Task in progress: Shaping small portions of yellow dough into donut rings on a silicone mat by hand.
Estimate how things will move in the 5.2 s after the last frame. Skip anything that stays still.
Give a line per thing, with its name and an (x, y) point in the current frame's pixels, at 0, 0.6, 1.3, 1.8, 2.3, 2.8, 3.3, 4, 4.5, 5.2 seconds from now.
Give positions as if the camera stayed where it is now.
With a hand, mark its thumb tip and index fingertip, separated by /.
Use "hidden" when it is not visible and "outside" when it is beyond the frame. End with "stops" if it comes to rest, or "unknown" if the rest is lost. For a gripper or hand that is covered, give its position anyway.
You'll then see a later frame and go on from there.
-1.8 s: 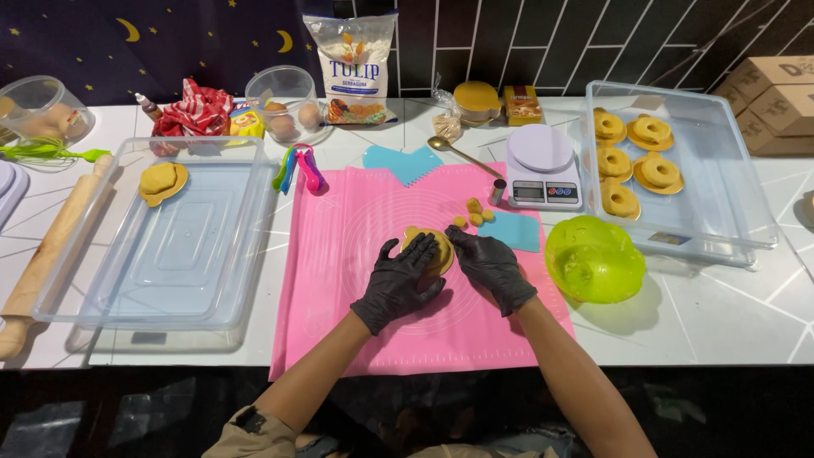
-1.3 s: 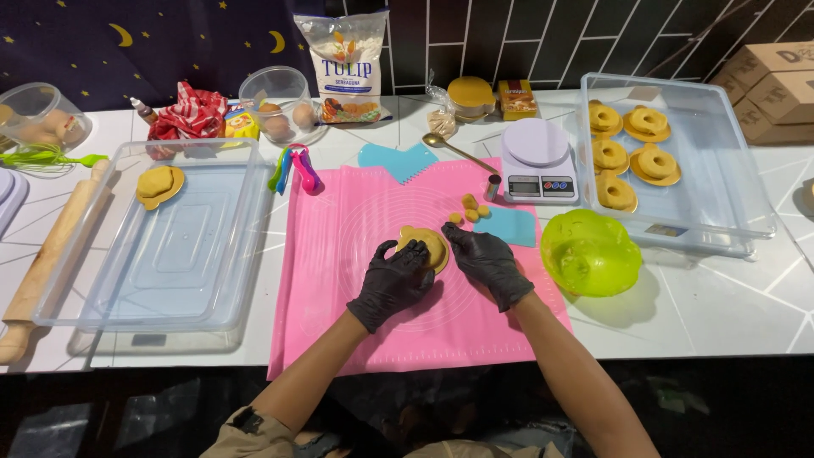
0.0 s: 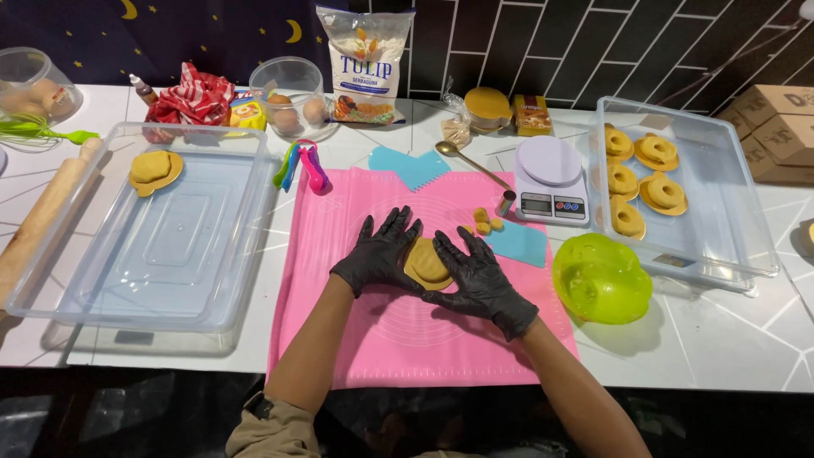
right hand: (426, 301)/(435, 241) (418, 289)/(417, 239) (429, 282)/(438, 238) (436, 291)/(444, 242) (431, 309)/(439, 255) (434, 309)/(434, 261) (430, 316)/(424, 269) (430, 300)/(424, 263) (423, 305)/(420, 264) (422, 294)/(421, 259)

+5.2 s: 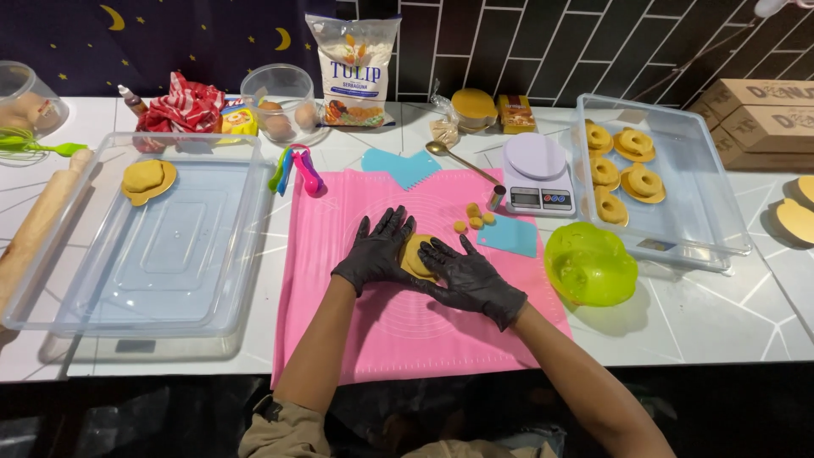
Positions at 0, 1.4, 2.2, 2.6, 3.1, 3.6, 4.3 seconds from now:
small metal tube cutter: (496, 197) (501, 197) (446, 221) (433, 241) (430, 243) stops
left hand: (419, 289)/(415, 220) (424, 289)/(417, 225) (430, 289)/(410, 221) (416, 283)/(407, 236) stops
right hand: (421, 289)/(418, 256) (494, 210)/(491, 184) (449, 223)/(449, 208) (430, 244)/(430, 228) (431, 248)/(429, 235) stops

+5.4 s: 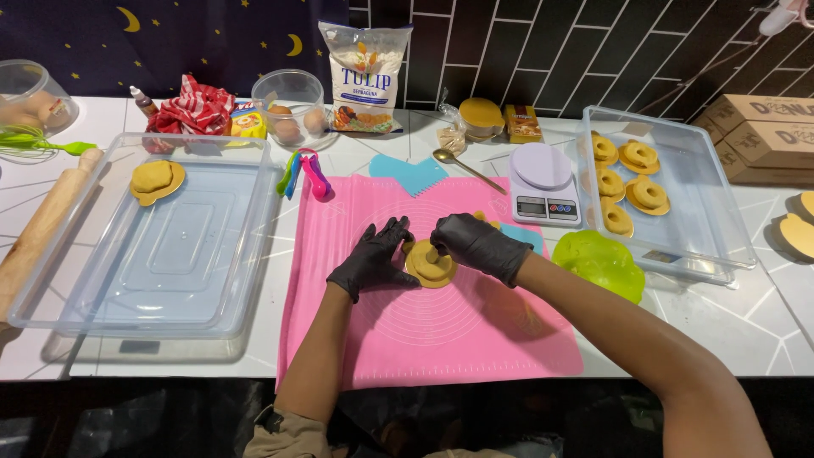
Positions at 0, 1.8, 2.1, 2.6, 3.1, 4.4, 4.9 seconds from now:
right hand: (433, 252)/(439, 246) (433, 252)/(437, 248) (436, 251)/(438, 248) (431, 253)/(429, 234) (425, 247)/(415, 235) (437, 256)/(430, 237) (428, 259)/(444, 246)

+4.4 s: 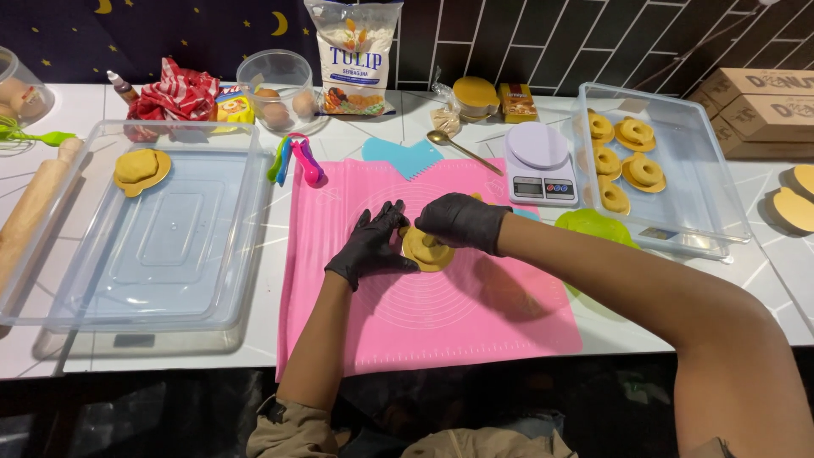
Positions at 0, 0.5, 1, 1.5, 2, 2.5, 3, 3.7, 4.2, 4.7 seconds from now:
small metal tube cutter: (429, 239) (424, 239) (426, 239) (427, 239) (465, 201) (494, 187) (504, 193) (496, 192) stops
small yellow dough plug: hidden hidden hidden hidden hidden (478, 198) (470, 199) (457, 202) stops
left hand: (419, 274)/(408, 227) (417, 275)/(409, 229) (419, 274)/(409, 228) (419, 275)/(407, 229) (421, 267)/(409, 226) (475, 200)/(481, 199) (504, 180)/(512, 185) (415, 188)/(413, 184) (357, 225)/(364, 224) (388, 241)/(396, 247)
right hand: (432, 241)/(425, 222) (423, 244)/(439, 230) (431, 246)/(433, 230) (427, 245)/(432, 230) (473, 207)/(473, 190) (493, 190)/(499, 191) (511, 194)/(511, 197) (484, 193)/(492, 184) (492, 181)/(496, 175) (448, 227)/(441, 229)

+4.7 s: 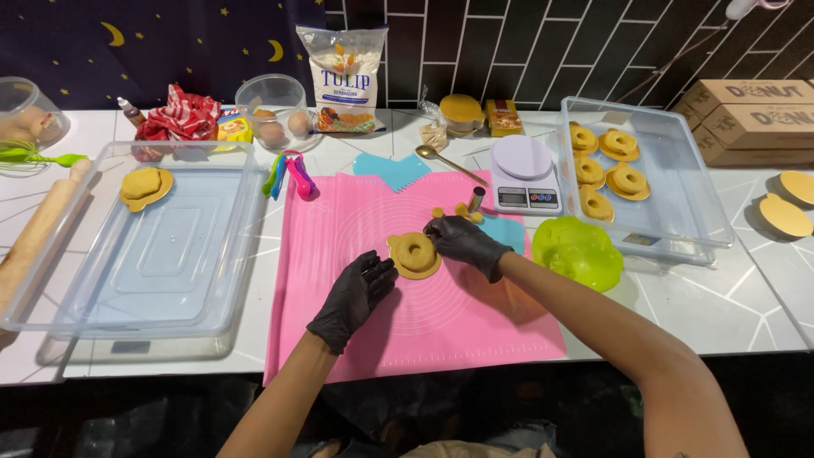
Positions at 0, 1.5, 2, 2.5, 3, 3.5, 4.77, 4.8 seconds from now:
yellow dough round on gold paper base: (415, 253) (417, 254) (426, 253) (557, 186) (647, 206) (645, 211) stops
left hand: (372, 252)/(382, 258) (396, 263)/(393, 248) (407, 263)/(403, 247) (374, 250)/(377, 241) (373, 251)/(379, 242) (373, 252)/(380, 243) (376, 260)/(381, 245) (376, 259)/(381, 245)
right hand: (432, 238)/(425, 240) (441, 245)/(432, 240) (445, 269)/(440, 268) (573, 213)/(572, 211) (656, 222)/(664, 228) (660, 226)/(664, 236) (665, 230)/(670, 235) (667, 230)/(671, 235)

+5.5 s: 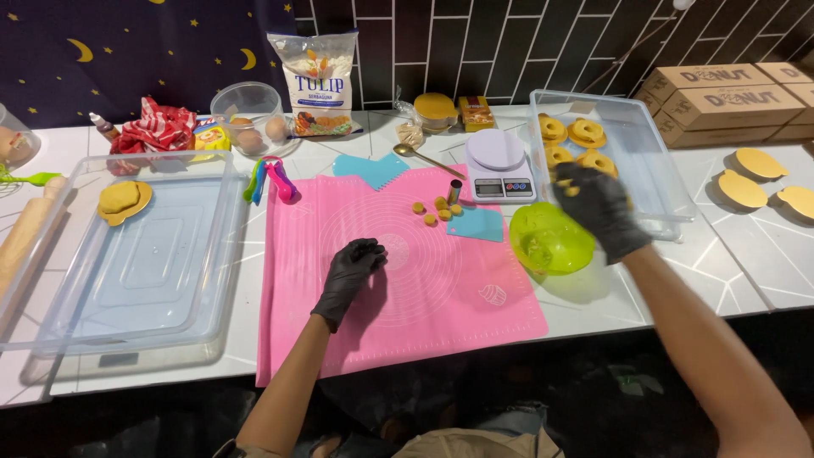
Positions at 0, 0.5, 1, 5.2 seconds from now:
yellow dough round on gold paper base: (122, 200) (122, 200) (122, 200) (272, 185)
left hand: (377, 254)/(377, 239) (388, 233)/(392, 238) (389, 223)/(388, 232) (248, 171)/(252, 162)
right hand: (556, 187)/(560, 174) (314, 413)/(286, 390) outside outside

